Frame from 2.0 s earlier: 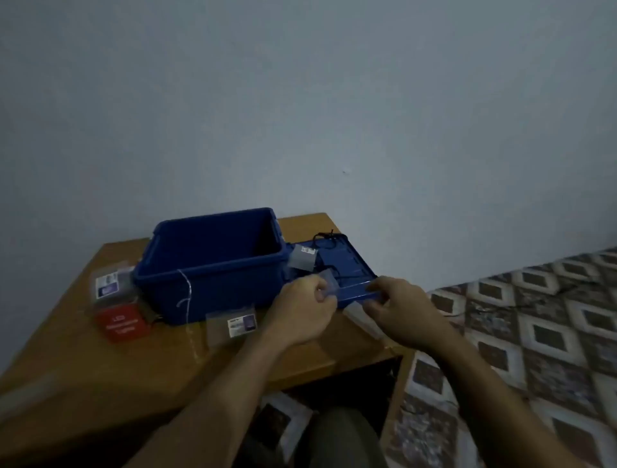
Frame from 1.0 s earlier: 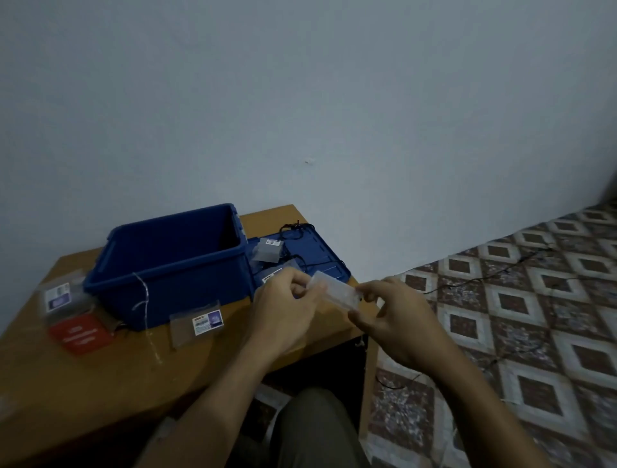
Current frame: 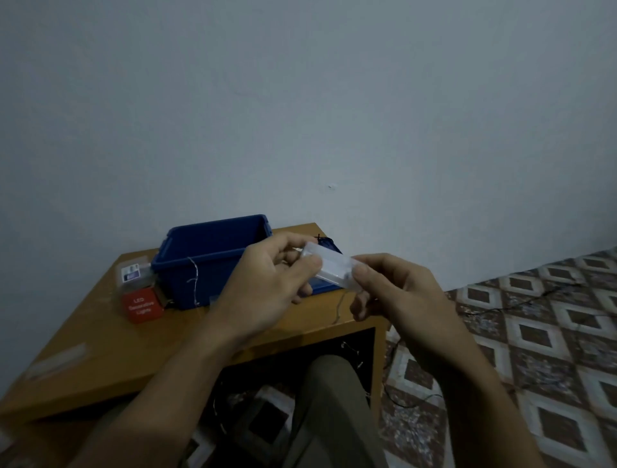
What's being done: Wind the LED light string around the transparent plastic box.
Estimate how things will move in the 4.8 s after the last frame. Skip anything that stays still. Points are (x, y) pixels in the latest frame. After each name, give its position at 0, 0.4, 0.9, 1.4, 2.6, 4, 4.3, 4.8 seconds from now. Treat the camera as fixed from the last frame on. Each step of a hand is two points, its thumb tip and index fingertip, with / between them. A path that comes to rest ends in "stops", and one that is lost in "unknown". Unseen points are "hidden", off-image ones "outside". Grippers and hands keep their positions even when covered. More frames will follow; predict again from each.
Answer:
clear battery box with LED light string: (333, 265) (343, 267) (353, 290) (369, 269) (362, 266) (375, 288) (382, 257) (371, 249)
left hand: (315, 255)/(320, 242) (311, 270)/(334, 256) (341, 259)/(332, 278) (368, 276)/(362, 296) (364, 285)/(376, 282) (384, 252)/(376, 273) (381, 263)/(389, 275) (366, 266)/(369, 267)
right hand: (355, 267)/(345, 265) (361, 272)/(350, 269) (365, 291)/(364, 291) (377, 273)/(376, 262) (379, 276)/(370, 274) (377, 286)/(385, 284) (387, 265)/(382, 241) (383, 256)/(377, 239)

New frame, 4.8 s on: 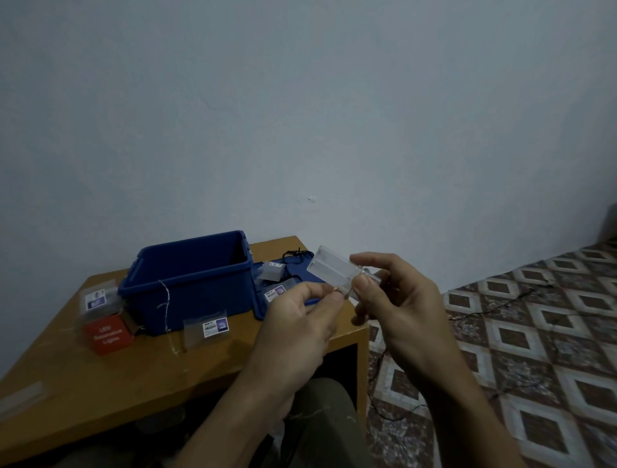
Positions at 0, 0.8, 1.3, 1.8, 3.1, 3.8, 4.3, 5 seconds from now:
clear battery box with LED light string: (343, 273) (344, 276) (341, 277) (340, 317) (341, 272) (335, 274) (337, 275) (321, 340)
left hand: (340, 288)/(343, 289) (339, 296)/(329, 273) (334, 305)/(343, 310) (335, 312)/(340, 328) (336, 289)/(341, 287) (333, 296)/(334, 290) (323, 300)/(327, 296) (339, 294)/(309, 327)
right hand: (356, 277)/(350, 260) (359, 280)/(356, 269) (358, 281)/(353, 273) (363, 315)/(351, 308) (356, 276)/(350, 255) (351, 278)/(345, 265) (354, 279)/(346, 266) (340, 329)/(327, 321)

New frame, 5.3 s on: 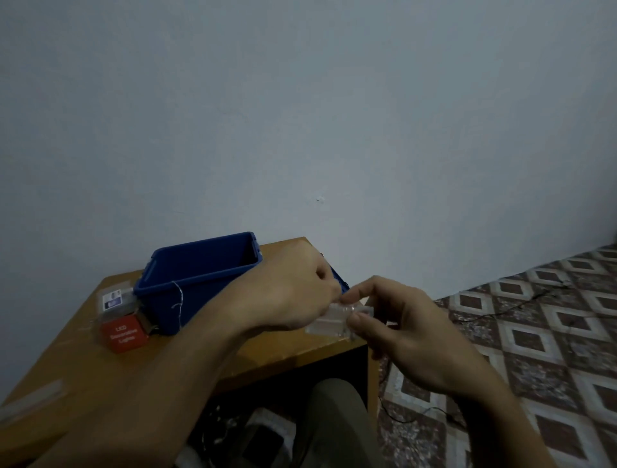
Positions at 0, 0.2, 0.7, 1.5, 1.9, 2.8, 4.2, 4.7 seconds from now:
clear battery box with LED light string: (339, 320) (350, 297) (349, 272) (342, 274) (346, 273) (335, 321) (345, 273) (340, 276)
left hand: (328, 285)/(316, 303) (336, 274)/(341, 293) (339, 288)/(341, 296) (330, 293)/(336, 280) (331, 294)/(337, 289) (335, 277)/(323, 305) (324, 276)/(336, 285) (317, 284)/(325, 282)
right hand: (349, 314)/(343, 305) (351, 295)/(346, 282) (362, 277)/(356, 254) (360, 277)/(350, 261) (363, 278)/(351, 261) (349, 316)/(335, 301) (359, 278)/(352, 256) (354, 283)/(345, 261)

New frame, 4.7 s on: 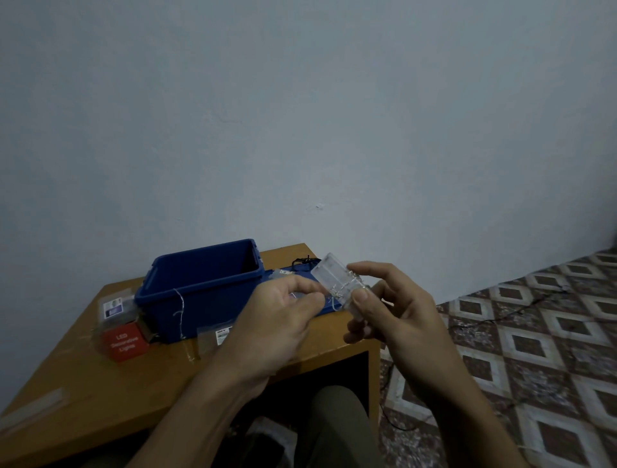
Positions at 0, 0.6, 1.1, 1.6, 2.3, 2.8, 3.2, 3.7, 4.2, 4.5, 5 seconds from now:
clear battery box with LED light string: (341, 284) (344, 285) (321, 350) (348, 291) (339, 277) (333, 286) (333, 280) (337, 281) (316, 344) (317, 321) (319, 306)
left hand: (319, 291)/(326, 289) (324, 303)/(331, 315) (318, 298)/(297, 319) (332, 272)/(342, 279) (322, 293)/(328, 304) (314, 299)/(316, 319) (312, 292)/(326, 286) (314, 294)/(310, 319) (325, 289)/(297, 317) (317, 274)/(302, 303) (302, 280)/(304, 308)
right hand: (355, 290)/(346, 268) (366, 292)/(347, 270) (339, 342)/(316, 326) (353, 297)/(345, 274) (353, 288)/(344, 255) (348, 295)/(340, 278) (350, 290)/(342, 267) (356, 288)/(345, 268) (334, 335)/(315, 322) (322, 327)/(311, 304) (323, 314)/(308, 291)

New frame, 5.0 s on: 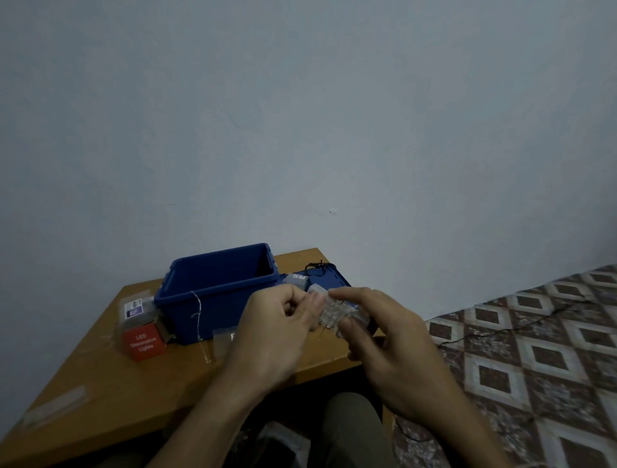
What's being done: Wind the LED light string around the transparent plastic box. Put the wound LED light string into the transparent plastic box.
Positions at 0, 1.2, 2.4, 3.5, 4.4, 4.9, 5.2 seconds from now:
clear battery box with LED light string: (336, 311) (323, 328) (261, 337) (261, 324) (239, 324) (229, 335) (231, 341)
clear plastic pouch with purple label: (224, 344) (224, 344) (222, 335) (227, 328) (220, 327) (213, 330) (216, 331)
left hand: (319, 285)/(322, 313) (315, 310)/(320, 310) (224, 335)/(216, 328) (225, 350)/(223, 324) (226, 348)/(221, 319) (223, 349)/(218, 318) (226, 349)/(227, 331)
right hand: (341, 320)/(326, 296) (328, 316)/(328, 320) (261, 329)/(260, 335) (262, 317)/(261, 319) (244, 319)/(240, 312) (229, 330)/(223, 318) (230, 336)/(234, 330)

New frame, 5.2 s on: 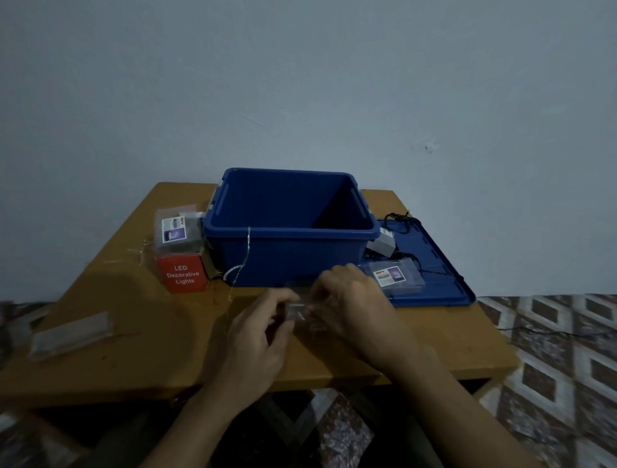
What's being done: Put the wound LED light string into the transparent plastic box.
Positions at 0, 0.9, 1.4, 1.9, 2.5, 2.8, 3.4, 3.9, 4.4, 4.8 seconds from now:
clear battery box with LED light string: (305, 313) hidden hidden (308, 318) (313, 317) (314, 317) (317, 317) stops
left hand: (295, 320)/(303, 300) (307, 310)/(301, 325) (294, 302)/(293, 304) (289, 292)/(293, 302) (282, 287)/(292, 288) (286, 295)/(296, 288) (290, 297)/(299, 294) (289, 301)/(300, 301) (302, 298)/(309, 300) (290, 296)/(304, 293)
right hand: (305, 306)/(309, 296) (311, 310)/(315, 319) (305, 319)/(297, 313) (311, 325)/(315, 328) (334, 294)/(329, 307) (340, 299)/(334, 295) (345, 303)/(333, 296) (334, 305)/(331, 305) (337, 304)/(324, 307) (344, 299)/(336, 306)

